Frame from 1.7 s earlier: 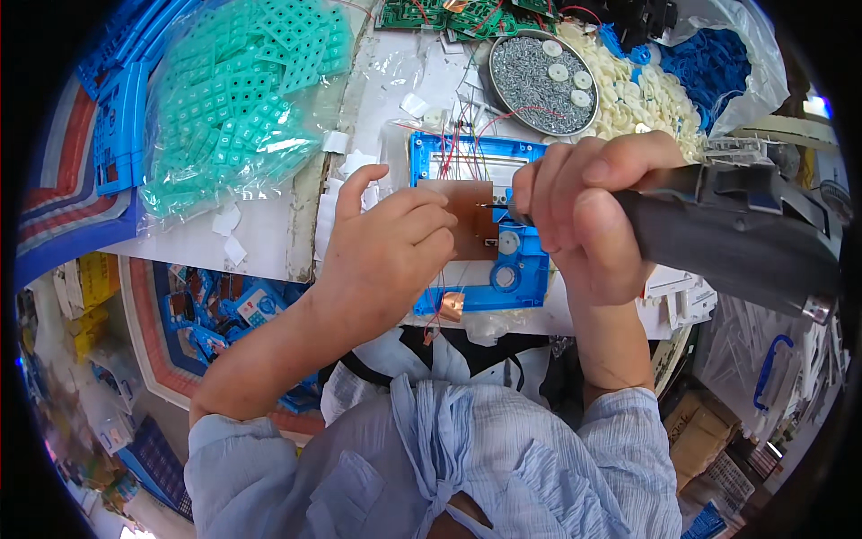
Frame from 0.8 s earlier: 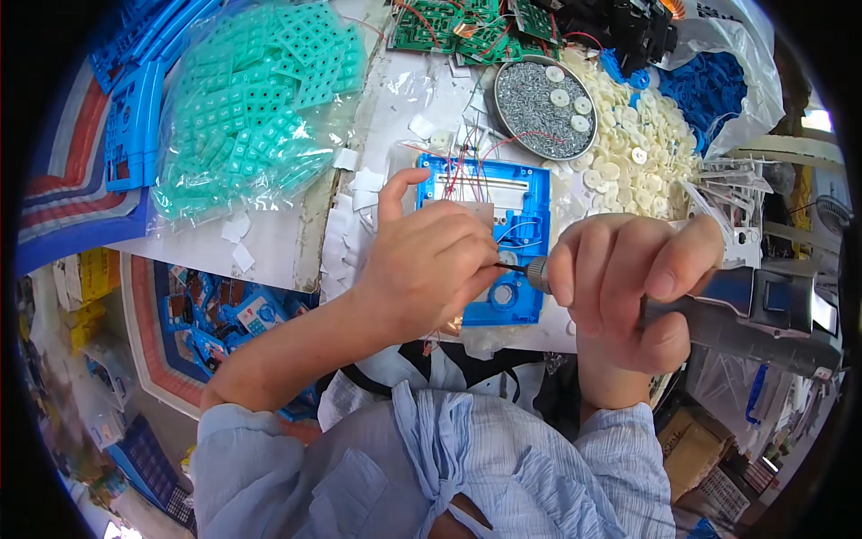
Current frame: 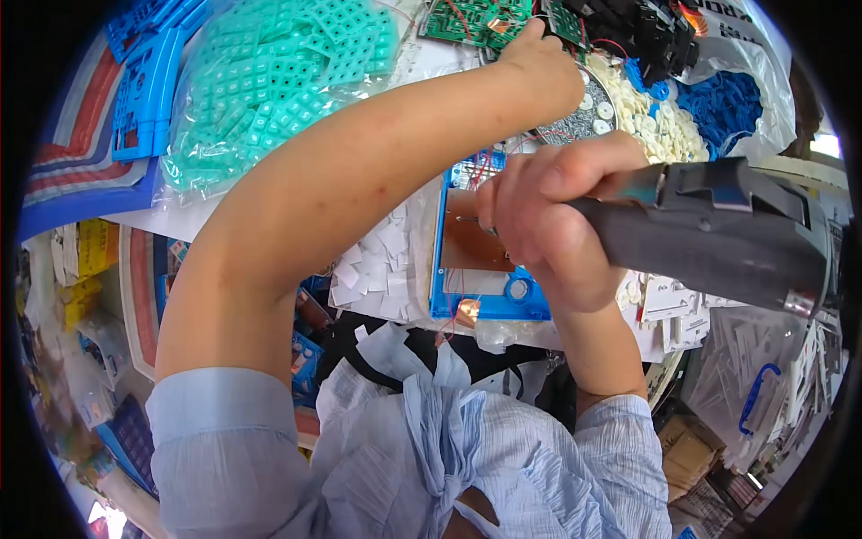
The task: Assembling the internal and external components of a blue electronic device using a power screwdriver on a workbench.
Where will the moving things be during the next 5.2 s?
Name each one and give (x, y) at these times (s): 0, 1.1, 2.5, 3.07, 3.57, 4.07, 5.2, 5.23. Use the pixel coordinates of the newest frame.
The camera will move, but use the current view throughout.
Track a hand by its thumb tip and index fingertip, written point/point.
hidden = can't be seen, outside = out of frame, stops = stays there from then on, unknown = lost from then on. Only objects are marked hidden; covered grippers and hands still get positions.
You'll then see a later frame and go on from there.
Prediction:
gray power screwdriver: (687, 240) (700, 318) (743, 211) (759, 249) (771, 283) stops
copper foil patch: (467, 311) (467, 311) (462, 308) (471, 283) (475, 288) (471, 297) stops
left hand: (553, 94)/(551, 91) (465, 270)/(469, 257) (440, 324)/(448, 310) (458, 302)/(465, 283) (462, 295)/(459, 287) (465, 296)/(461, 314) (453, 310)/(456, 308) (453, 310)/(456, 308)
right hand: (544, 220)/(562, 173) (634, 358)/(625, 261) (726, 226)/(778, 168) (485, 302)/(491, 288) (492, 304)/(498, 291) (480, 308)/(481, 294) stops

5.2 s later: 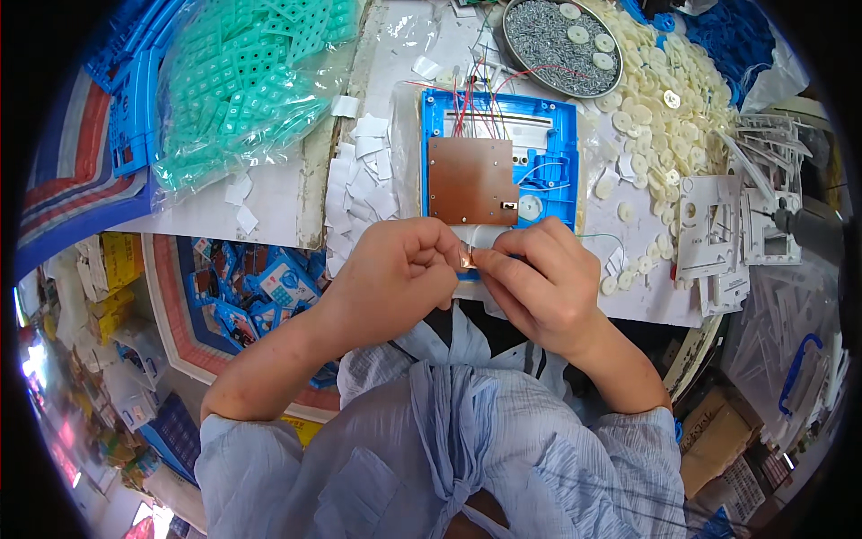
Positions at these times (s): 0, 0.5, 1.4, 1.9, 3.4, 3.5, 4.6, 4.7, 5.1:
copper foil patch: (466, 259) (466, 256) (486, 263) (492, 252) (464, 240) (465, 240) (457, 241) (459, 241) (448, 237)
white backing paper square: hidden hidden hidden (490, 248) hidden hidden (389, 253) hidden hidden
left hand: (453, 274)/(457, 272) (458, 271)/(458, 271) (470, 268)/(468, 260) (480, 275)/(478, 257) (429, 269)/(448, 252) (428, 269)/(447, 252) (408, 240)/(400, 236) (360, 240)/(347, 234) (416, 300)/(410, 297)
right hand: (487, 273)/(487, 256) (487, 276)/(485, 257) (490, 276)/(496, 256) (499, 266)/(501, 253) (483, 285)/(474, 245) (482, 284)/(474, 244) (482, 295)/(475, 245) (483, 296)/(475, 241) (485, 291)/(460, 232)

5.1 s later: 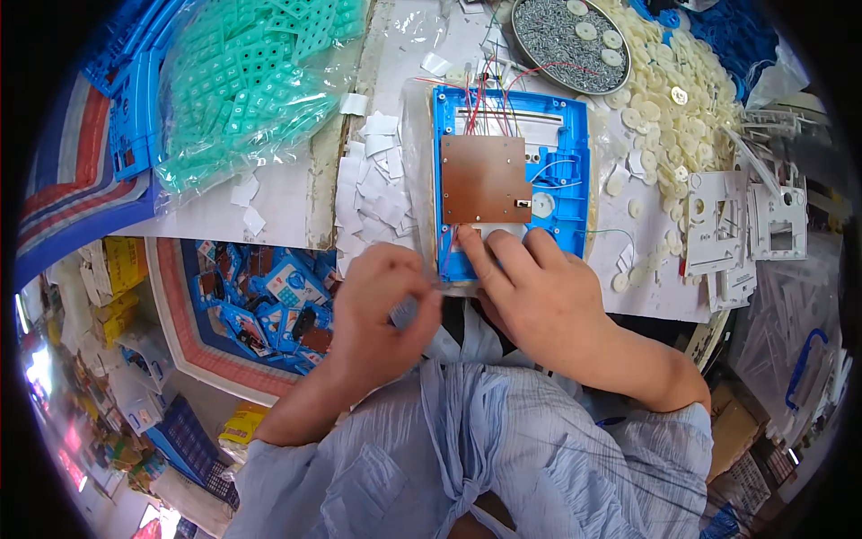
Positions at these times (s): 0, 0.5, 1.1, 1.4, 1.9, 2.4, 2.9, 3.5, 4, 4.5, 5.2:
red wire pair with small end component: (443, 267) (451, 227) (451, 236) (475, 240) (545, 249) (515, 251) (513, 252) (545, 271) (554, 271) (508, 251) (508, 251)
left hand: (429, 299)/(423, 297) (427, 199)/(449, 218) (428, 203)/(444, 217) (478, 237)/(478, 221) (502, 256)/(515, 236) (445, 269)/(477, 241) (452, 293)/(491, 255) (504, 304)/(539, 281) (519, 300)/(532, 282) (484, 224)/(495, 187) (461, 222)/(504, 179)
right hand: (498, 290)/(473, 231) (505, 277)/(458, 224) (509, 289)/(466, 236) (507, 294)/(493, 242) (562, 270)/(564, 247) (563, 283)/(568, 273) (555, 284)/(563, 271) (562, 280)/(552, 271) (565, 277)/(563, 277) (504, 118)/(524, 114) (525, 218)/(504, 196)

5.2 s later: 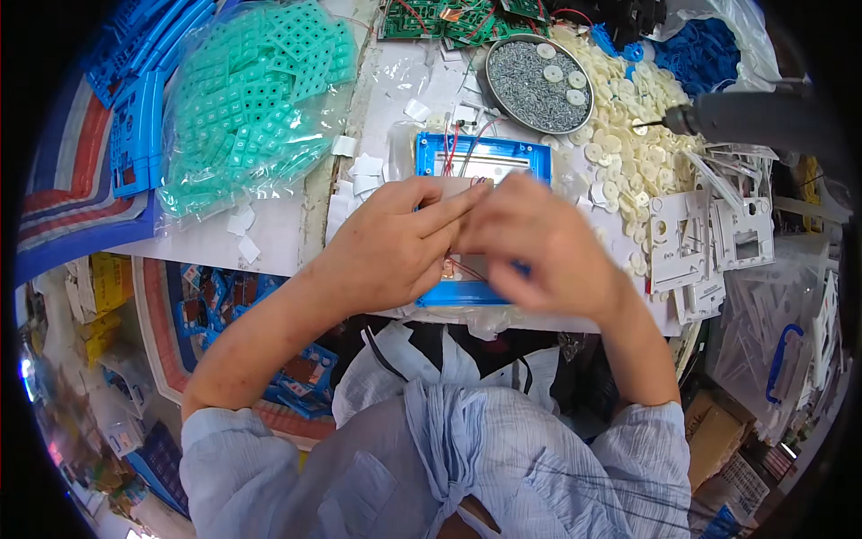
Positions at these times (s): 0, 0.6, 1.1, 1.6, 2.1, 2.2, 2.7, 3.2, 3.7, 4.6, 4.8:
small black switch with wires: (465, 124) (469, 122) (411, 159) (439, 140) hidden hidden hidden hidden hidden hidden hidden
left hand: (441, 254)/(479, 215) (467, 142)/(448, 132) (413, 167)/(400, 166) (444, 150)/(448, 137) (479, 157)/(479, 152) (484, 156)/(483, 152) (492, 168)/(492, 161) (493, 188)/(495, 182) (503, 196)/(505, 190) (483, 168)/(490, 175) (496, 171)/(492, 162)
right hand: (498, 249)/(479, 230) (502, 142)/(503, 125) (456, 125)/(449, 108) (477, 142)/(478, 132) (518, 170)/(527, 167) (523, 180)/(528, 177) (526, 226)/(532, 218) (519, 253)/(522, 235) (528, 241)/(522, 225) (540, 211)/(530, 193) (520, 205)/(523, 191)

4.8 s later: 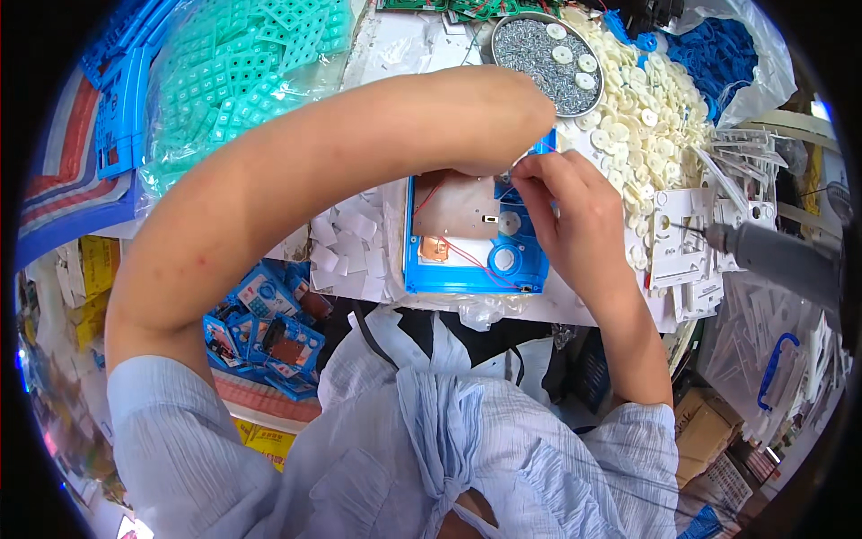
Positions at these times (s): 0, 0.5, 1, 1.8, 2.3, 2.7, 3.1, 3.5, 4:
small black switch with wires: hidden hidden hidden hidden hidden hidden (447, 92) (479, 130) (482, 163)
left hand: (494, 152)/(491, 143) (492, 153)/(486, 148) (493, 146)/(487, 142) (489, 143)/(490, 141) (495, 145)/(491, 138) (478, 122)/(474, 142) (419, 113)/(403, 98) (460, 143)/(449, 132) (461, 176)/(462, 164)
right hand: (519, 189)/(523, 175) (522, 195)/(522, 183) (517, 220)/(514, 191) (514, 220)/(504, 185) (515, 223)/(505, 180) (523, 237)/(518, 198) (517, 227)/(514, 193) (523, 205)/(522, 154) (518, 205)/(503, 157)

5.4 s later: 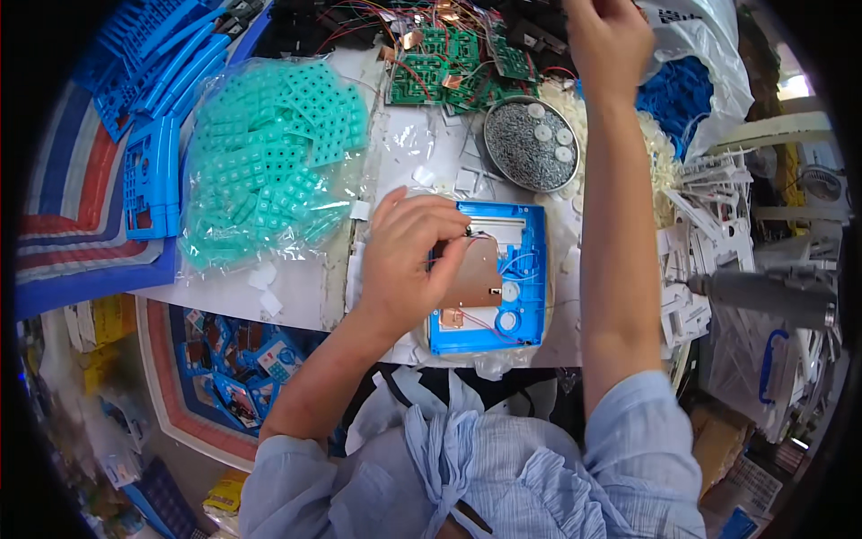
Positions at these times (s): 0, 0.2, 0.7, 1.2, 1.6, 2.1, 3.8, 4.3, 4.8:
small black switch with wires: (470, 230) (453, 222) (453, 225) (449, 219) (449, 220) (486, 258) hidden hidden hidden
black plastic bracket: hidden (556, 236) (471, 272) (475, 260) (507, 287) (499, 280) (531, 291) (531, 296) (510, 299)
left hand: (456, 243)/(455, 238) (442, 234)/(440, 230) (438, 236)/(436, 227) (437, 230)/(438, 222) (434, 233)/(435, 223) (469, 260)/(475, 248) (468, 279)/(464, 271) stops
right hand: outside (605, 222)/(598, 201) (489, 223)/(489, 216) (465, 303)/(497, 235) (515, 326)/(494, 258) (509, 302)/(506, 255) (507, 306)/(506, 254) (509, 314)/(510, 261) (506, 315)/(501, 272)

